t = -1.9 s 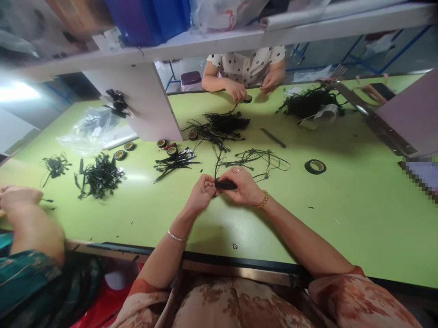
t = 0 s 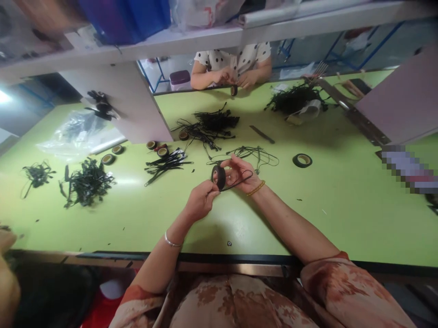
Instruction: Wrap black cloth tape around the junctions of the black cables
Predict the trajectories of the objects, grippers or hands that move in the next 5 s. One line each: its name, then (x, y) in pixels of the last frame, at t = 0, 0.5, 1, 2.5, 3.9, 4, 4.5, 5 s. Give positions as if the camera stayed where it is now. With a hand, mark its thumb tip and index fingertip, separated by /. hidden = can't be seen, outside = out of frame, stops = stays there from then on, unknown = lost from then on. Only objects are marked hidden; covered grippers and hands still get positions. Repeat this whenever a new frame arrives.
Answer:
thin black cable harness: (223, 189) (214, 188) (209, 188) (218, 187) (210, 188) stops
left hand: (217, 191)/(216, 196) (215, 190)/(212, 189) (207, 187)/(207, 188) (214, 192)/(214, 193) (213, 183)/(205, 188) (210, 181)/(203, 187) (209, 176)/(204, 182) (210, 180)/(205, 186)
right hand: (229, 153)/(222, 166) (225, 179)/(223, 163) (224, 189)/(217, 179) (231, 170)/(221, 165) (219, 181)/(223, 163) (220, 182)/(223, 165) (223, 186)/(219, 178) (216, 186)/(212, 171)

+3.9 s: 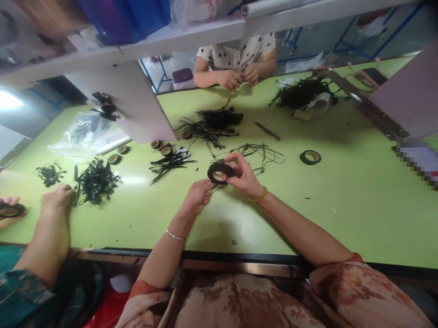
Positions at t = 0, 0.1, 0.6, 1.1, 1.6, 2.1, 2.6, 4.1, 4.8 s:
black cloth tape roll: (220, 173) (221, 175) (222, 178) (222, 180) (218, 178) (225, 182) (220, 176) (216, 186) (225, 171)
left hand: (217, 183)/(209, 187) (214, 181)/(206, 187) (212, 176)/(208, 181) (214, 180)/(209, 185) (217, 185)/(215, 190) (221, 196)/(224, 196) (219, 192)/(212, 198) (209, 182)/(209, 188) (217, 186)/(214, 191)
right hand: (223, 181)/(226, 163) (224, 182)/(226, 164) (227, 186)/(223, 177) (220, 186)/(216, 170) (230, 151)/(221, 154) (222, 185)/(219, 172) (226, 184)/(227, 165) (232, 156)/(215, 169) (230, 170)/(230, 158)

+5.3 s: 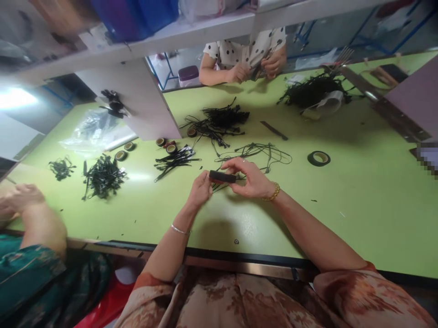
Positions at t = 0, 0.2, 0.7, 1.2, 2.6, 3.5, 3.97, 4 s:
black cloth tape roll: (222, 177) (222, 178) (224, 175) (224, 179) (223, 182) (226, 190) (226, 177) (227, 176)
thin black cable harness: (216, 186) (212, 186) (215, 184) (214, 186) (216, 176) (224, 184) stops
right hand: (233, 184)/(222, 171) (234, 186)/(222, 176) (232, 182)/(226, 176) (228, 185)/(225, 180) (228, 171)/(224, 170) (231, 158)/(225, 174) (222, 177)/(218, 170) (223, 176)/(218, 168)

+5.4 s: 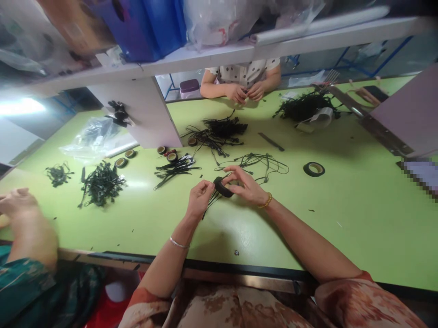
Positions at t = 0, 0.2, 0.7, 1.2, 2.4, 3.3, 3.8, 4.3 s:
black cloth tape roll: (223, 187) (224, 191) (230, 189) (230, 181) (224, 179) (232, 183) (223, 186) (223, 182)
thin black cable harness: (212, 197) (217, 190) (229, 200) (221, 193) (223, 191) (219, 193) stops
left hand: (216, 183)/(212, 191) (222, 190)/(217, 196) (231, 205)/(229, 209) (225, 194)/(218, 201) (220, 191)/(221, 198) (221, 187)/(215, 197) (218, 183)/(213, 189) (215, 188)/(213, 190)
right hand: (227, 186)/(222, 173) (235, 167)/(219, 174) (233, 186)/(224, 177) (229, 183)/(234, 170) (230, 186)/(228, 174) (234, 174)/(237, 175) (221, 191)/(229, 184) (222, 190)/(225, 173)

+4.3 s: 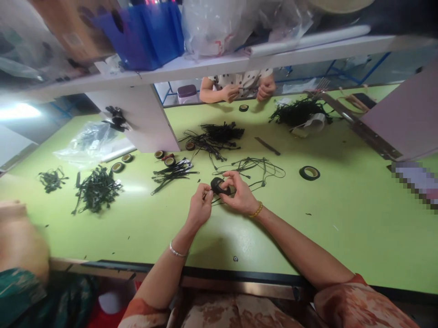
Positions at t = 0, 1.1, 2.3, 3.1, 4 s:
left hand: (213, 192)/(211, 194) (221, 202)/(216, 209) (216, 194)/(212, 198) (217, 199)/(216, 200) (217, 199)/(213, 205)
right hand: (220, 194)/(223, 177) (222, 185)/(229, 174) (226, 187)/(224, 177) (222, 192)/(231, 198) (223, 177)/(224, 197)

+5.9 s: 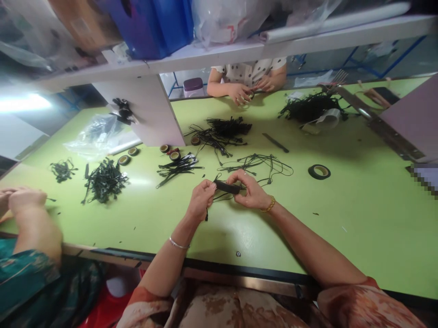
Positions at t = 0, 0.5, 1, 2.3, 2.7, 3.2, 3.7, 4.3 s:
thin black cable harness: (216, 194) (223, 192) (226, 197) (216, 196) (218, 196) (227, 197) (226, 196) (219, 197)
left hand: (216, 182)/(211, 192) (221, 191)/(221, 197) (229, 198)/(224, 204) (218, 183)/(213, 189) (217, 186)/(216, 193) (228, 197)/(225, 202) (228, 198)/(225, 205) (221, 184)/(218, 193)
right hand: (237, 195)/(231, 188) (231, 177)/(221, 177) (231, 178)/(239, 172) (225, 191)/(230, 185) (228, 191)/(223, 180) (225, 184)/(229, 175) (234, 180)/(240, 171) (236, 181)/(240, 178)

